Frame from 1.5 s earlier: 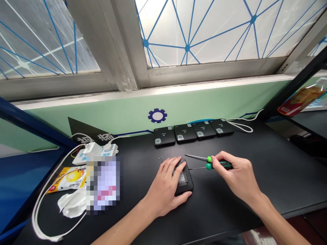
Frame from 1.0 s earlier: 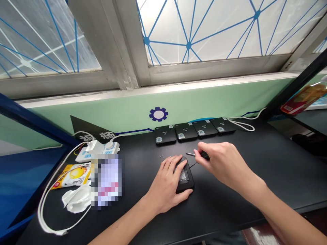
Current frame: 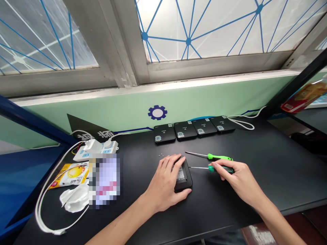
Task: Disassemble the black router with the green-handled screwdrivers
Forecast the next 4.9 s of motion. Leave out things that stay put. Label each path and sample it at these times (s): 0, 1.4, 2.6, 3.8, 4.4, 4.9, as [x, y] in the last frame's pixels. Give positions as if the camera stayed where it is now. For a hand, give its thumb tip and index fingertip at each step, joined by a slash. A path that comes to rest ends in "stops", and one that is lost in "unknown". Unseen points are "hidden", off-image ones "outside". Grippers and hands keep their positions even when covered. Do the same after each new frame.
dark green and black screwdriver: [212, 168] [216, 181] [215, 172] [201, 166] [211, 176] [216, 175]
black router cover with metal plate: [182, 176] [181, 185] [182, 181] [181, 179] [181, 179] [184, 186]
black router body with circuit board: [184, 183] [186, 189] [186, 189] [184, 187] [184, 187] [188, 192]
left hand: [186, 188]/[187, 160] [185, 206]/[193, 170] [181, 195]/[188, 164] [187, 194]/[188, 166] [189, 197]/[188, 166] [191, 209]/[193, 173]
right hand: [211, 164]/[211, 170] [213, 180]/[213, 185] [213, 171]/[212, 176] [197, 168]/[206, 171] [206, 177]/[209, 183] [214, 177]/[215, 182]

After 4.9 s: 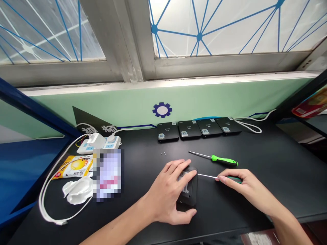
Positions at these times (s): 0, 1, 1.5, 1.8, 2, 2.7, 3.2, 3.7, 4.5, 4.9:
dark green and black screwdriver: [220, 178] [221, 178] [219, 177] [218, 174] [218, 173] [212, 160] [217, 172] [218, 163] [212, 153] [213, 153]
black router cover with metal plate: [186, 186] [186, 178] stops
black router body with circuit board: [190, 193] [189, 186] [188, 185] [188, 184] [188, 185] [188, 185] [187, 186] [187, 185] [187, 186] [187, 188]
left hand: [192, 210]/[197, 173] [184, 196]/[193, 167] [191, 194]/[191, 165] [192, 193]/[190, 166] [192, 193]/[191, 166] [191, 193]/[191, 166] [193, 194]/[191, 165] [192, 193]/[191, 164] [192, 195]/[192, 162] [195, 197]/[192, 159]
right hand: [218, 179]/[218, 184] [220, 176]/[219, 183] [216, 176]/[217, 182] [216, 173]/[215, 179] [216, 172]/[216, 177] [204, 164]/[211, 161] [212, 171]/[214, 178] [217, 165]/[215, 166] [216, 153]/[211, 152] [218, 156]/[212, 151]

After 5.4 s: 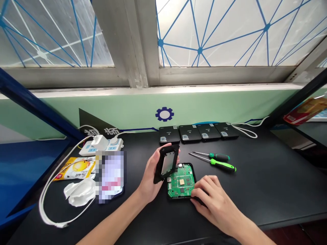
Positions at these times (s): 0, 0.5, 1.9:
black router cover with metal plate: [167, 162] [170, 170] [192, 205]
black router body with circuit board: [181, 182] [189, 166] [187, 157]
left hand: [158, 149]/[173, 147] [156, 149]/[177, 148] [185, 178]/[192, 168]
right hand: [194, 197]/[193, 200] [199, 179]/[198, 181] [192, 184]/[187, 169]

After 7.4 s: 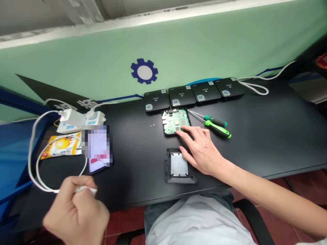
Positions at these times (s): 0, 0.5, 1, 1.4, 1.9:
black router cover with metal plate: [179, 165] [179, 165] [179, 165] [179, 165] [177, 157]
crumpled white tissue: hidden [61, 165] [26, 176] stops
right hand: [181, 146]/[176, 133] [181, 146]/[175, 133] [191, 136]/[185, 125] [212, 146]/[200, 145] [216, 117]/[214, 115]

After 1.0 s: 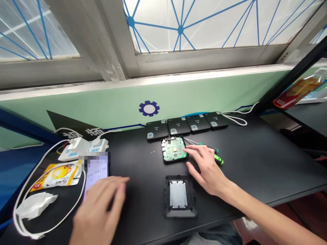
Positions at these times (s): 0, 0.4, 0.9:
lime green and black screwdriver: [217, 159] [217, 159] [203, 150]
black router cover with metal plate: [179, 195] [180, 194] [177, 185]
left hand: [122, 191]/[126, 182] [174, 211]/[184, 188] [175, 197]/[174, 176]
right hand: [190, 162]/[183, 152] [208, 172]/[197, 171] [209, 144]/[208, 142]

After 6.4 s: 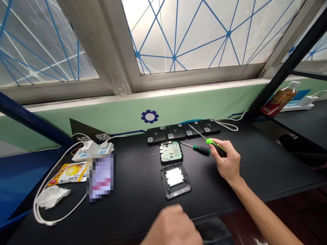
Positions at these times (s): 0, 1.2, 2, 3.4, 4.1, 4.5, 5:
lime green and black screwdriver: [209, 141] [186, 147] [190, 148] [190, 152] [190, 151] [188, 151] [181, 153]
left hand: [192, 224]/[191, 232] [174, 180]/[176, 167] [173, 180]/[176, 169] [173, 180]/[175, 166] stops
right hand: [210, 146]/[210, 142] [182, 144]/[185, 147] [186, 145]/[189, 148] [187, 148]/[189, 149] [186, 148]/[189, 149] [183, 149]/[187, 149] [173, 163]/[178, 142]

